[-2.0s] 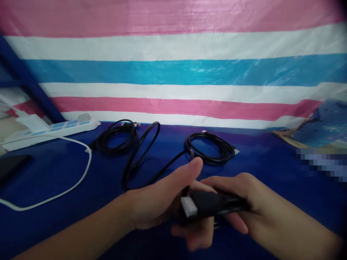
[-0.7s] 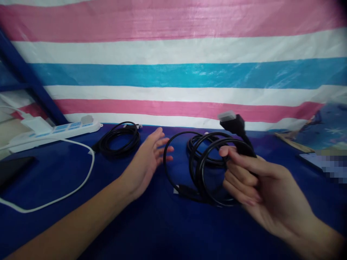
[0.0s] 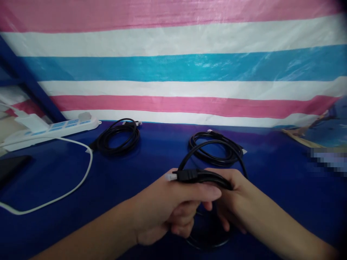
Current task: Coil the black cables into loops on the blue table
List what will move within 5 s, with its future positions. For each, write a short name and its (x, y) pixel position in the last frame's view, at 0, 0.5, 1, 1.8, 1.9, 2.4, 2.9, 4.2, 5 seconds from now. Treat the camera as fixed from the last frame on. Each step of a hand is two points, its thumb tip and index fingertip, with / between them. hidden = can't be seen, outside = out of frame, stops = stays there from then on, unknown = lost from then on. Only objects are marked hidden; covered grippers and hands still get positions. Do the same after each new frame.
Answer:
black HDMI cable: (211, 191) (211, 196) (182, 157) (209, 198) (207, 189) (218, 206) (222, 211) (203, 191) (174, 150)
left hand: (219, 185)/(200, 206) (238, 206)/(190, 220) (169, 137)/(135, 164) (244, 222)/(215, 224) (237, 198)/(211, 197) (237, 209)/(229, 217) (246, 199)/(227, 206) (201, 176)/(171, 189) (149, 126)/(148, 158)
right hand: (200, 184)/(199, 199) (214, 174)/(212, 144) (221, 144)/(220, 136) (206, 217)/(195, 196) (212, 198)/(200, 194) (232, 188)/(217, 157) (205, 195)/(244, 218) (201, 174)/(231, 215) (239, 163)/(191, 148)

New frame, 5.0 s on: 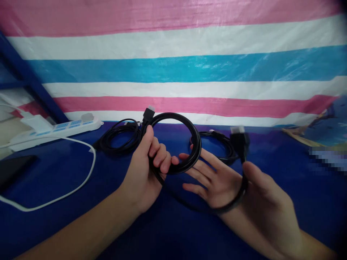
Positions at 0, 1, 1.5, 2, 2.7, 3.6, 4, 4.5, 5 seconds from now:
black HDMI cable: (176, 147) (199, 181) (208, 207) (222, 131) (219, 144) (221, 144) (224, 138) stops
thin black cable: (123, 130) (123, 130) (123, 130) (123, 130) (123, 130) (123, 130) (124, 127) (94, 111) hidden
left hand: (152, 125)/(151, 154) (195, 164)/(179, 173) outside/(192, 245) (212, 123)/(207, 123) (207, 129)/(203, 115) (188, 134)/(191, 117) (138, 145)/(128, 148) (95, 106)/(94, 111) unknown
right hand: (238, 157)/(193, 145) (194, 178)/(229, 218) (202, 186)/(217, 199) (232, 117)/(228, 120) (228, 134)/(222, 124) (235, 135)/(224, 126) (204, 187)/(187, 178) (210, 193)/(189, 188) (203, 187)/(186, 182)

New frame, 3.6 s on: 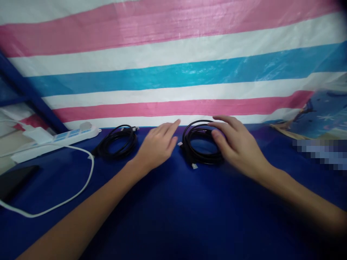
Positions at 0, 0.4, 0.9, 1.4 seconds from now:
thin black cable: (120, 135) (120, 133) (90, 121) hidden
left hand: (174, 136)/(177, 120) (132, 149)/(123, 152) (90, 117)/(89, 121) unknown
right hand: (213, 134)/(205, 126) (187, 182)/(172, 175) (190, 187)/(174, 183) (186, 182)/(172, 179)

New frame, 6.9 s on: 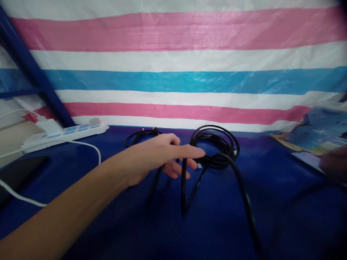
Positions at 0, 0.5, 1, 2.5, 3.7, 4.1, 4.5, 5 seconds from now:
black HDMI cable: (187, 184) (346, 230) (214, 206) (213, 209) (207, 184) (197, 166) (199, 172) (201, 183)
left hand: (203, 149)/(189, 154) outside/(334, 146) (186, 184)/(191, 165) (194, 154)/(189, 171) (204, 158)/(201, 162) (188, 150)/(192, 154) (185, 166)/(193, 165) (198, 163)/(198, 168)

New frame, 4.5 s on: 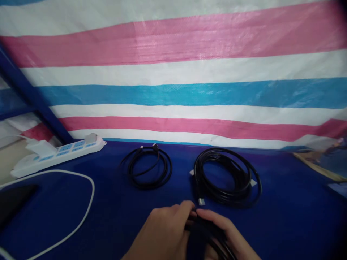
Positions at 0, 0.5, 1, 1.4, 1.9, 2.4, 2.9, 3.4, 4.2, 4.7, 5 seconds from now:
black HDMI cable: (205, 237) outside (198, 241) (212, 251) outside (204, 251) outside outside (224, 253) outside outside
left hand: (186, 224)/(197, 220) (205, 243)/(204, 252) (172, 199)/(177, 195) (184, 210)/(188, 217) (199, 229)/(204, 245) (178, 205)/(187, 210) (203, 233)/(208, 235) (204, 234)/outside (185, 216)/outside (205, 259)/outside (197, 235)/outside

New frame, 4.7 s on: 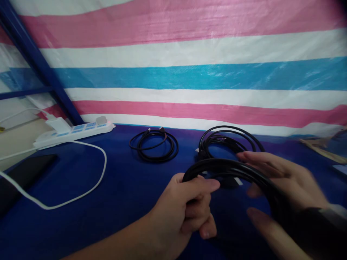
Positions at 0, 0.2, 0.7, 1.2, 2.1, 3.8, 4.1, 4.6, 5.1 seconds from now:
black HDMI cable: (233, 199) (223, 193) (226, 209) (204, 173) (245, 230) (219, 176) (231, 205) (228, 201) (229, 208)
left hand: (217, 182)/(189, 201) (210, 167)/(193, 203) (225, 193)/(191, 205) (176, 147)/(164, 173) outside (199, 160)/(197, 182) (231, 196)/(201, 233) (215, 178)/(198, 204) (197, 157)/(189, 194)
right hand: (242, 200)/(244, 183) (230, 182)/(218, 181) (219, 199)/(227, 214) (288, 173)/(220, 155) (246, 192)/(236, 194) (241, 183)/(251, 222) (265, 204)/(281, 222) (228, 180)/(260, 219) (228, 185)/(223, 171)

